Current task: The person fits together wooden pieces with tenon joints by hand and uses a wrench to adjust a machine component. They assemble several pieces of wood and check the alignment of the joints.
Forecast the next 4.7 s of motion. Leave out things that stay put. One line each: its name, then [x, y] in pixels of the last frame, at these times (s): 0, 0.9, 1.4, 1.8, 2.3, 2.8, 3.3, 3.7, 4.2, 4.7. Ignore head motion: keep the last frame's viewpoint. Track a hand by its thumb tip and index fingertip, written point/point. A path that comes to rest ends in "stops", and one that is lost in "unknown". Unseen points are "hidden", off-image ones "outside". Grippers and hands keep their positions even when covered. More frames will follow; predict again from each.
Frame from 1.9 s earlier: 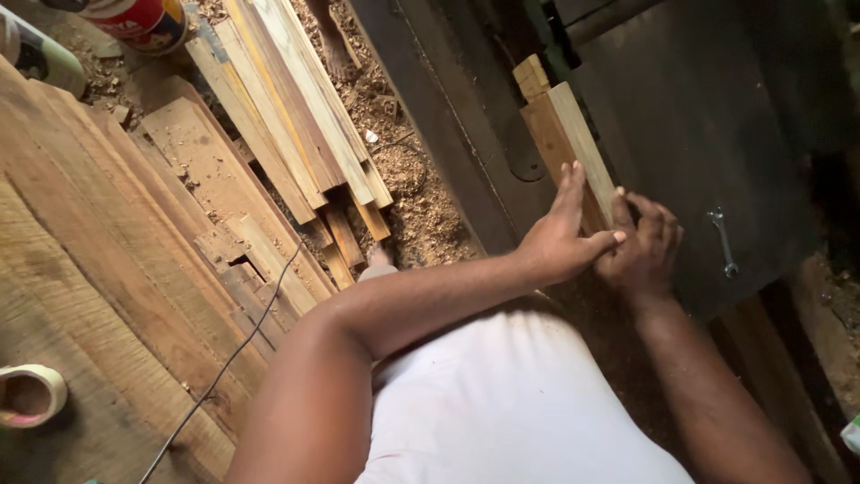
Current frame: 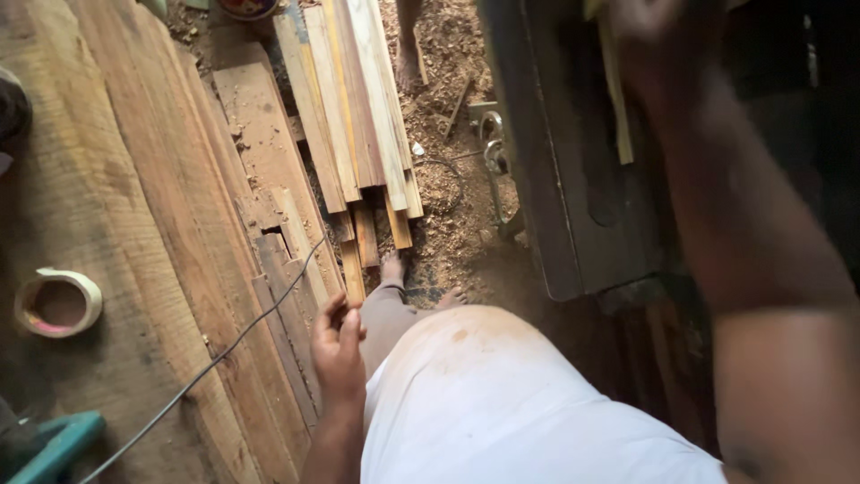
thin wooden offcut strip: hidden [678, 112] [667, 169] hidden hidden hidden hidden hidden hidden hidden
left hand: [354, 312]/[347, 294] [550, 278]/[550, 255] [540, 269]/[541, 246] [559, 276]/[560, 254] [552, 283]/[552, 258] [528, 257]/[524, 231] [580, 144]/[571, 105] [560, 239]/[535, 210] [555, 229]/[543, 201] [540, 219]/[517, 184]

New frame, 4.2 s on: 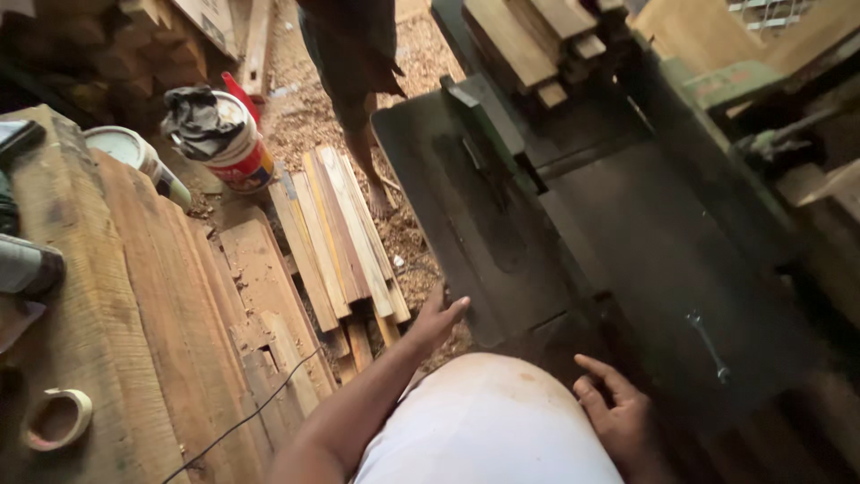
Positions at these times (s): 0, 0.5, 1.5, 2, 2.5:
left hand: [467, 298]/[460, 279] [451, 291]/[433, 268] [461, 287]/[454, 269] [453, 298]/[442, 279] [430, 300]/[430, 287]
right hand: [580, 386]/[581, 360] [640, 350]/[641, 347] [699, 350]/[702, 355] [703, 355]/[702, 356] [525, 262]/[543, 224]

